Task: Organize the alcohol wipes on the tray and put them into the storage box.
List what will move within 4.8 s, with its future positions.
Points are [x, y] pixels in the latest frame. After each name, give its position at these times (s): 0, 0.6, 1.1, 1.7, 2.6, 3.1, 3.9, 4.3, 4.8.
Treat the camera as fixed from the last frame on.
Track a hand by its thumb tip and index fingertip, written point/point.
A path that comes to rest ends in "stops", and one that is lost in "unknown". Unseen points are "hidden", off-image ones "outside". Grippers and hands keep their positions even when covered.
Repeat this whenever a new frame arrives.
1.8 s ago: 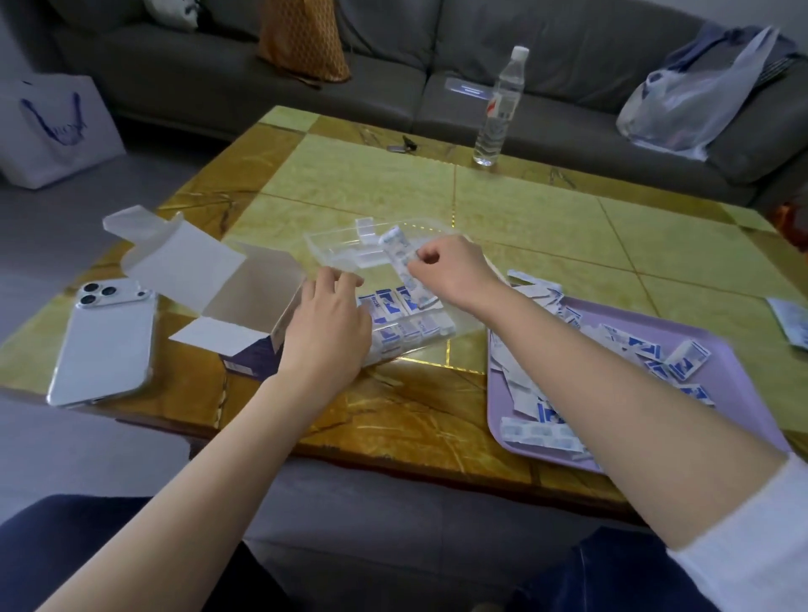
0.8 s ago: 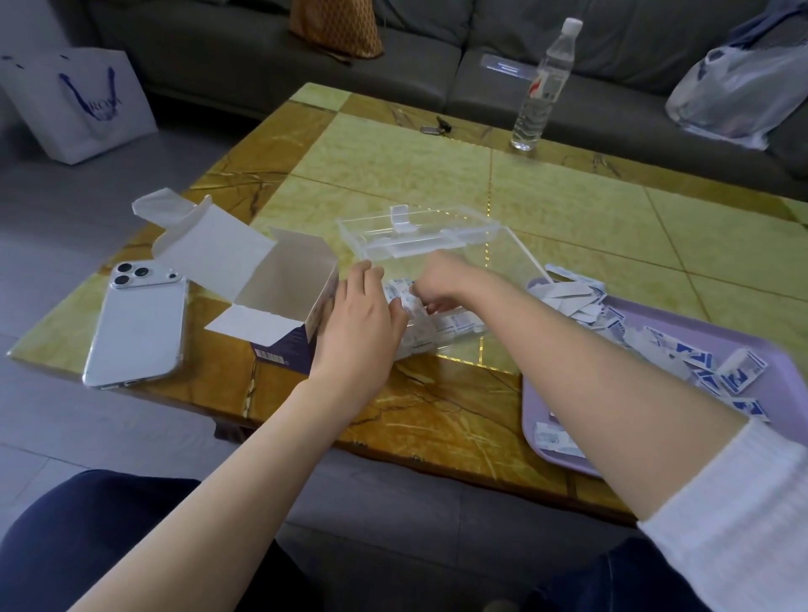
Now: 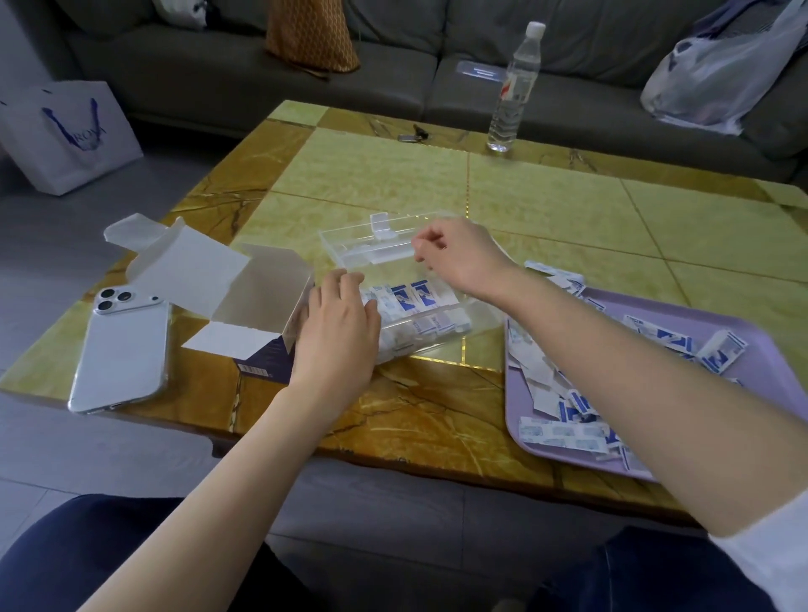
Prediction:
thick stack of alcohol wipes: hidden [594, 343] [581, 344] [591, 324] [564, 374] [564, 379] [562, 379] [559, 383] [555, 386]
left hand: [367, 297]/[357, 272] [541, 395]/[544, 362] [548, 384]/[544, 361] [566, 345]/[549, 301] [550, 372]/[539, 359] [553, 371]/[544, 362] [539, 382]/[539, 363] [555, 382]/[549, 354] [527, 388]/[546, 361]
right hand: [422, 239]/[425, 252] [573, 361]/[592, 316] [580, 360]/[580, 324] [609, 330]/[626, 338] [584, 374]/[577, 352] [590, 365]/[576, 370] [579, 377]/[558, 364] [575, 394]/[558, 358] [574, 402]/[556, 366]

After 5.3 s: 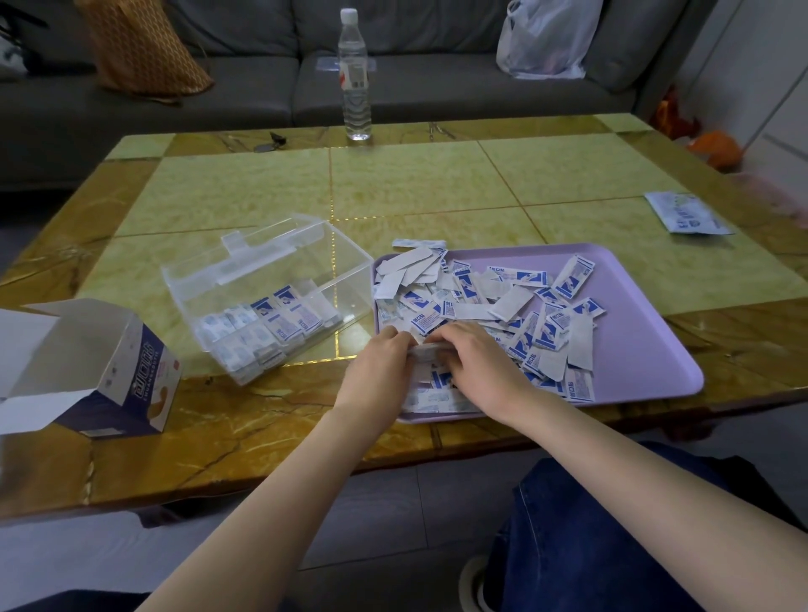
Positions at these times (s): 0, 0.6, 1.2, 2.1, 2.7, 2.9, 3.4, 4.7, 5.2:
thick stack of alcohol wipes: [429, 351] [425, 352] [352, 297] [284, 292] [271, 312] [270, 315] [279, 319] [265, 318] [273, 313]
left hand: [409, 347]/[412, 346] [397, 364]/[409, 344] [316, 272]/[324, 260] [200, 317]/[187, 296] [196, 316]/[183, 295] [193, 318]/[179, 289] [189, 322]/[176, 284] stops
right hand: [447, 351]/[425, 335] [446, 354]/[419, 328] [349, 299]/[346, 297] [291, 282]/[291, 281] [280, 309]/[285, 302] [277, 312]/[287, 302] [277, 309]/[287, 307] [277, 329]/[287, 324] [269, 319]/[290, 306]

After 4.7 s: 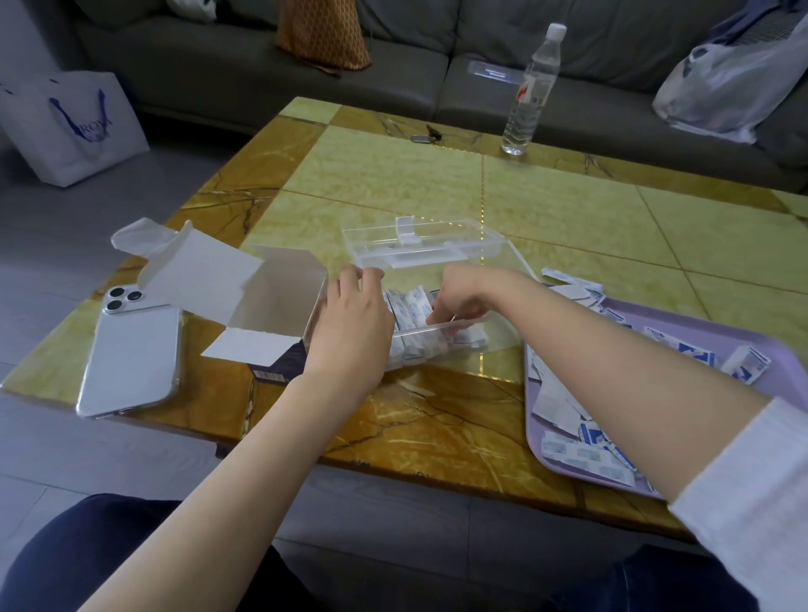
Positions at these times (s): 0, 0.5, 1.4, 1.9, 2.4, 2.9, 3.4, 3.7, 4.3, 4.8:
thick stack of alcohol wipes: [419, 312] [421, 308] [429, 314] [405, 323] [403, 321] [403, 320] [404, 320] [426, 321] stops
left hand: [376, 302]/[376, 261] [377, 299]/[377, 258] [366, 312]/[379, 310] [369, 296]/[392, 271] [367, 297]/[384, 277] [369, 294]/[382, 271] [366, 294]/[374, 272] [366, 296]/[389, 271] [363, 303]/[374, 308] [364, 306]/[376, 306]
right hand: [432, 328]/[448, 327] [425, 315]/[442, 306] [435, 307]/[453, 330] [441, 329]/[427, 354] [426, 365]/[440, 351] [427, 363]/[436, 339] [429, 348]/[439, 341] [463, 302]/[473, 314] [464, 327]/[481, 324] [471, 310]/[477, 327]

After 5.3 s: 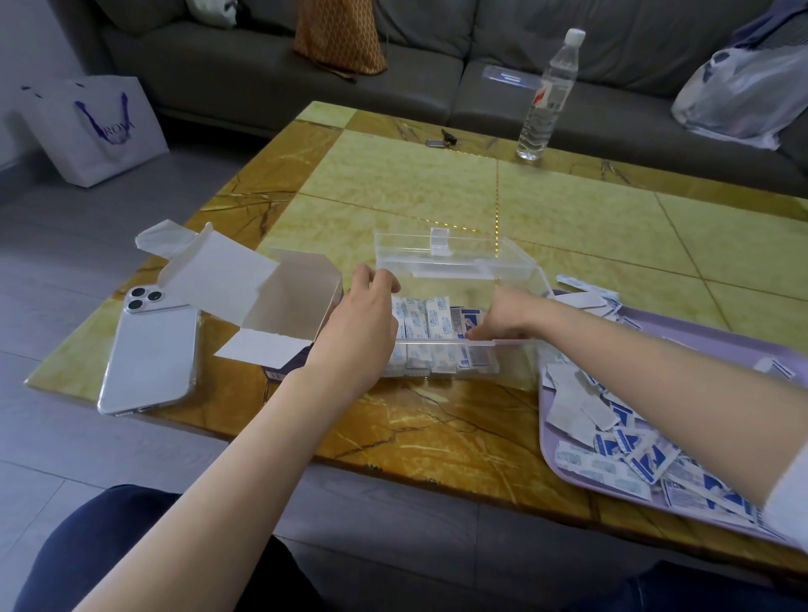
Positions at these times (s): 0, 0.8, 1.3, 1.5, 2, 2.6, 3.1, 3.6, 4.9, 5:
thick stack of alcohol wipes: [441, 327] [441, 327] [441, 327] [441, 327] [439, 328] [439, 326] [438, 321] [439, 323] [450, 310] [459, 299]
left hand: [381, 307]/[390, 298] [377, 317]/[392, 315] [386, 296]/[400, 276] [376, 317]/[387, 307] [382, 298]/[392, 278] [382, 298]/[394, 278] [377, 313]/[392, 312] [376, 312]/[393, 310] [377, 310]/[390, 310] [382, 302]/[393, 289]
right hand: [464, 336]/[495, 330] [465, 316]/[470, 332] [449, 306]/[467, 363] [450, 308]/[468, 364] [435, 309]/[448, 371] [434, 337]/[442, 340] [431, 332]/[447, 338] [435, 335]/[445, 348] [447, 329]/[459, 330] [454, 320]/[461, 323]

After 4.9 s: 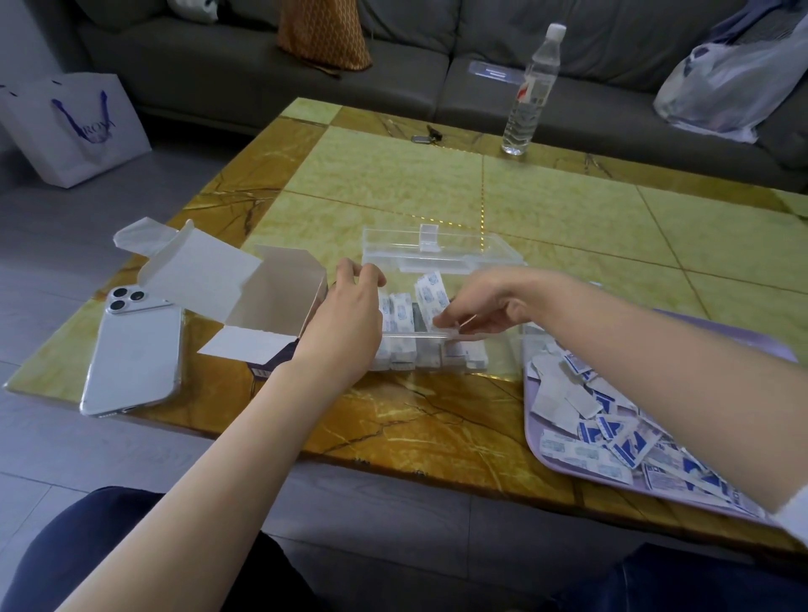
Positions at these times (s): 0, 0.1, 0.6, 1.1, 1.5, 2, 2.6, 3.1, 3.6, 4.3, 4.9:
thick stack of alcohol wipes: [436, 304] [444, 294] [410, 275] [384, 259] [375, 262] [469, 293] [590, 404] [578, 409] [573, 361] [475, 280] [439, 318]
single alcohol wipe packet: hidden hidden hidden [436, 322] [479, 238] hidden hidden hidden hidden hidden hidden
left hand: [362, 305]/[375, 305] [367, 297]/[378, 284] [415, 245]/[435, 251] [379, 230]/[401, 232] [371, 226]/[394, 235] [491, 267]/[512, 280] [564, 409]/[586, 388] [553, 434]/[568, 401] [546, 368]/[580, 356] [453, 257]/[465, 248] [397, 328]/[418, 306]
right hand: [432, 323]/[444, 324] [439, 314]/[446, 317] [417, 314]/[415, 312] [442, 346]/[437, 326] [479, 284]/[476, 289] [463, 321]/[449, 335] [613, 409]/[604, 391] [602, 432]/[576, 376] [599, 399]/[584, 372] [475, 250]/[458, 278] [453, 313]/[433, 301]

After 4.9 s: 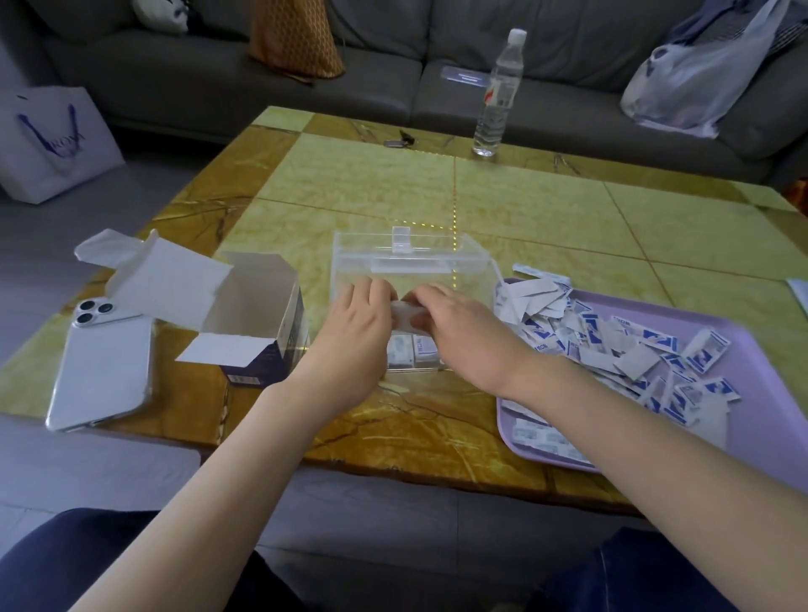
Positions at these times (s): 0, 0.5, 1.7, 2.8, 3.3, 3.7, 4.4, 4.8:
thick stack of alcohol wipes: [408, 315] [441, 278] [434, 303] [436, 335] [449, 344] [449, 344] [435, 340] [436, 344]
left hand: [367, 327]/[387, 305] [362, 306]/[364, 277] [378, 310]/[365, 306] stops
right hand: [421, 310]/[401, 299] [441, 272]/[449, 281] [437, 311]/[446, 309] [429, 314]/[427, 323] [401, 306]/[415, 318] [415, 302]/[425, 314] [428, 306]/[430, 321] [412, 316]/[421, 318]

